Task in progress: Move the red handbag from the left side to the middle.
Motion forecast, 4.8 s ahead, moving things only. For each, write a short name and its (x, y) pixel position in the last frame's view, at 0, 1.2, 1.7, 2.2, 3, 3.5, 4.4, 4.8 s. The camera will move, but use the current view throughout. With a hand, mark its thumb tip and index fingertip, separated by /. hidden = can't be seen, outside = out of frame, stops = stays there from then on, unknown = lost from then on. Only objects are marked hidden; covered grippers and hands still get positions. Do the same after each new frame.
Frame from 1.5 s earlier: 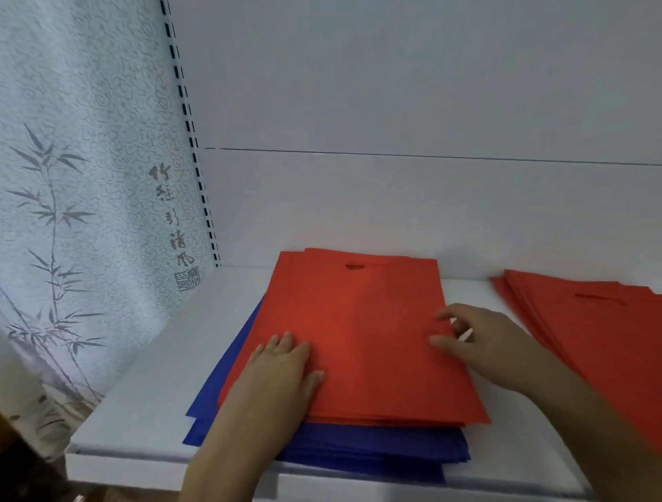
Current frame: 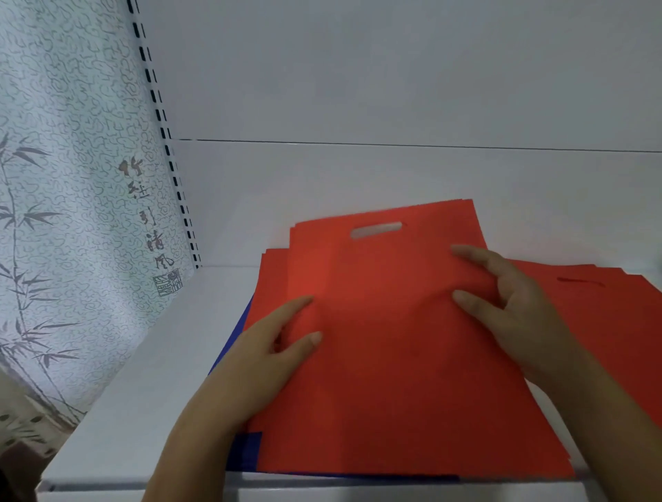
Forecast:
red non-woven handbag: (398, 347) outside outside (592, 352) (586, 321) stops
red non-woven handbag: (271, 285) (271, 285) (271, 285) (271, 285) (271, 285) (271, 285) (340, 342) (375, 342)
left hand: (319, 332)/(316, 290) outside outside (586, 337)/(557, 306) (625, 468)/(618, 445) (343, 348)/(328, 324) (321, 349)/(292, 316) (352, 360)/(333, 314)
right hand: (452, 293)/(451, 245) outside outside (660, 324)/(657, 304) (652, 410)/(617, 384) (442, 313)/(445, 283) (407, 315)/(400, 291) (435, 305)/(432, 286)

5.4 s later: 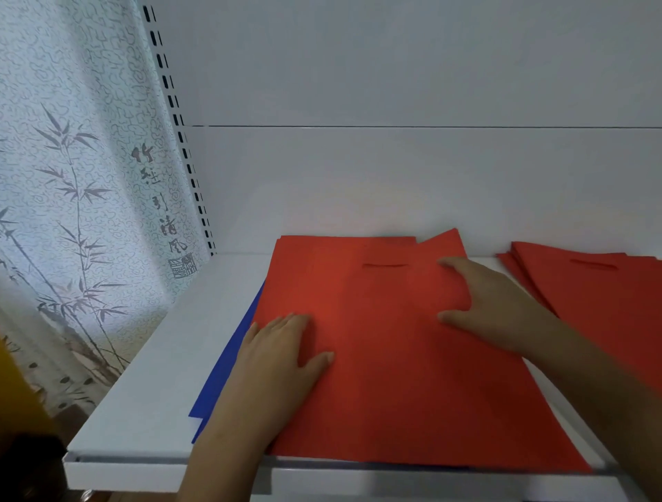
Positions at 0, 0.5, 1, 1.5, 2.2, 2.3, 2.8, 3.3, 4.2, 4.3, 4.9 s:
red non-woven handbag: (401, 352) (404, 310) (462, 367) outside outside outside outside stops
red non-woven handbag: hidden (312, 299) (312, 299) (312, 299) (312, 299) (312, 299) (312, 299) (312, 299) (385, 332) (381, 332) (406, 332)
left hand: (335, 344)/(317, 302) (340, 321)/(326, 263) (367, 338)/(363, 297) (537, 354)/(539, 321) (656, 347)/(623, 306) (640, 347)/(602, 318) outside/(659, 312) (381, 335)/(347, 300) (332, 335)/(292, 307) (330, 336)/(292, 314) (364, 355)/(343, 305)
right hand: (436, 314)/(437, 257) (456, 267)/(463, 214) (451, 321)/(468, 281) outside outside outside outside (428, 298)/(432, 281) (437, 309)/(433, 283) (433, 313)/(428, 286) (455, 309)/(448, 278)

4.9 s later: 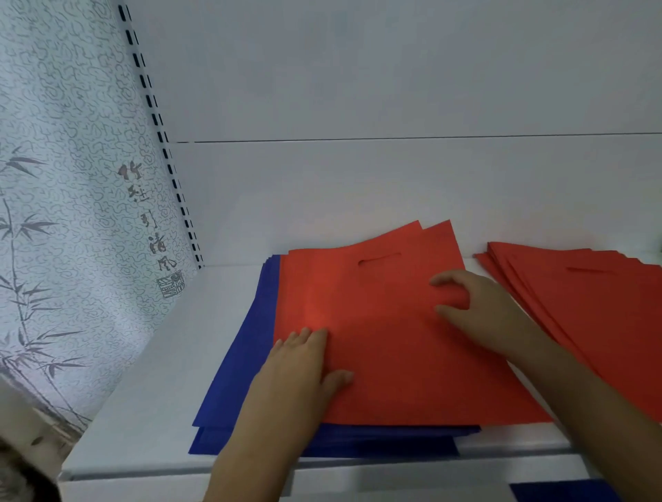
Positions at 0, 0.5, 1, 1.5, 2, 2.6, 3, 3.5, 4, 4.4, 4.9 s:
red non-woven handbag: (393, 333) (398, 321) (419, 370) (537, 363) outside (653, 329) (615, 305) stops
red non-woven handbag: hidden (298, 295) (298, 295) (298, 295) (298, 295) (298, 295) (298, 295) (368, 341) (389, 357) (565, 345) outside
left hand: (353, 356)/(331, 310) (329, 322)/(302, 280) (368, 348)/(373, 320) (481, 335)/(497, 313) outside (593, 319)/(563, 302) (554, 309)/(537, 295) (317, 344)/(294, 323) (320, 344)/(315, 288) (474, 320)/(497, 302) (659, 330)/(646, 280)
right hand: (437, 308)/(429, 279) (448, 284)/(464, 212) (470, 320)/(465, 280) (622, 334)/(624, 303) outside outside/(655, 280) (606, 301)/(583, 284) (419, 306)/(422, 281) (440, 320)/(423, 271) (654, 323)/(649, 262) outside

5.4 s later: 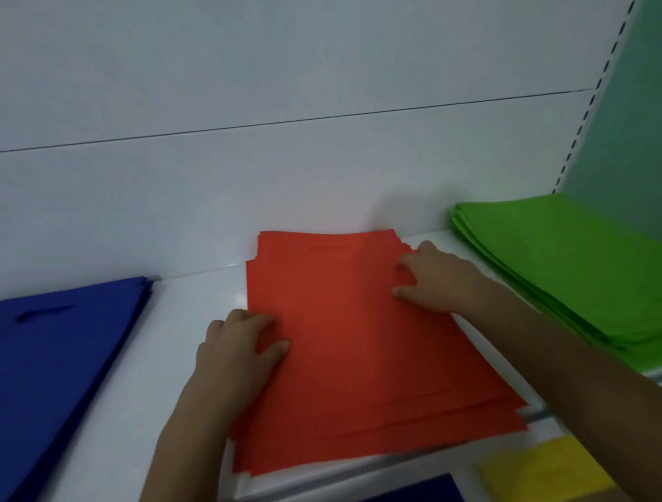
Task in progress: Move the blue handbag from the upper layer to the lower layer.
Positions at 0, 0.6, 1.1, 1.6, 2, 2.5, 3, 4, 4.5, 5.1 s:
red non-woven handbag: (350, 336) (373, 289) stops
blue non-woven handbag: (52, 373) (52, 373) outside outside outside outside outside outside outside (394, 481)
left hand: (287, 334)/(274, 304) outside outside outside outside outside outside outside outside (348, 488)/(338, 461)
right hand: (389, 290)/(395, 266) (124, 389)/(142, 359) (30, 392)/(81, 338) (81, 366)/(117, 319) (38, 389)/(43, 312) (68, 400)/(130, 316) (48, 442)/(99, 354) outside outside (434, 448)/(426, 431)

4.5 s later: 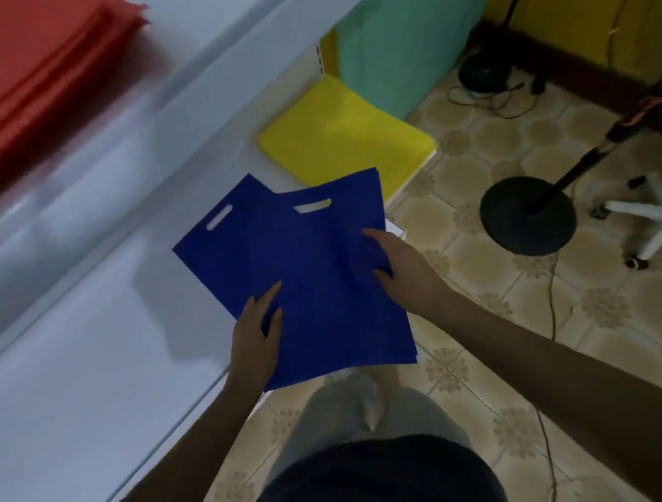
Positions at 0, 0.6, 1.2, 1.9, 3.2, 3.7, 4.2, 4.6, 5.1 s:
blue non-woven handbag: (326, 282) (270, 261) (264, 277) stops
left hand: (279, 307)/(281, 280) (232, 292)/(216, 279) (263, 377)/(249, 356) unknown
right hand: (374, 266)/(365, 227) (293, 215)/(284, 206) (282, 253)/(266, 245) unknown

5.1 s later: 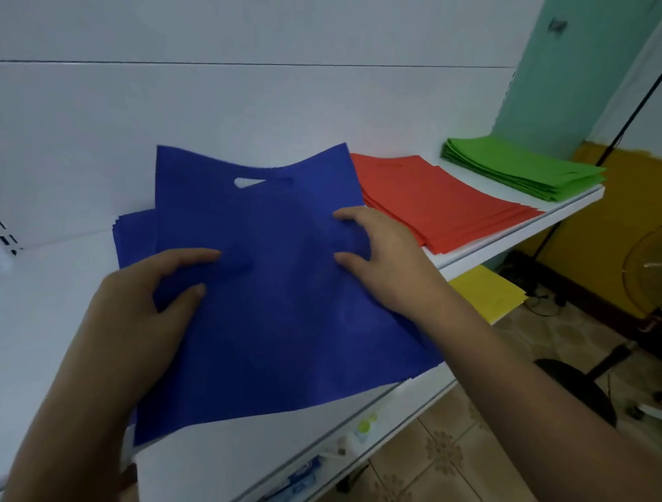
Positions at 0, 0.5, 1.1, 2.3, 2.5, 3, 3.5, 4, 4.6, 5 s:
blue non-woven handbag: (274, 290) (556, 304) (623, 390) (433, 324) (445, 312) (459, 327) (433, 312) (419, 314) (443, 305) (443, 305)
left hand: (200, 283)/(221, 250) (528, 281)/(553, 258) (584, 368)/(593, 356) (407, 330)/(398, 321) (417, 311)/(413, 315) (425, 321)/(422, 322) (404, 312)/(399, 299) (395, 324)/(376, 311) (415, 314)/(405, 301) (451, 363)/(446, 336)
right hand: (336, 251)/(334, 210) (652, 296)/(643, 260) outside (451, 288)/(443, 280) (459, 267)/(449, 259) (473, 299)/(460, 286) (455, 297)/(450, 277) (443, 308)/(435, 289) (448, 302)/(437, 284) (481, 327)/(460, 311)

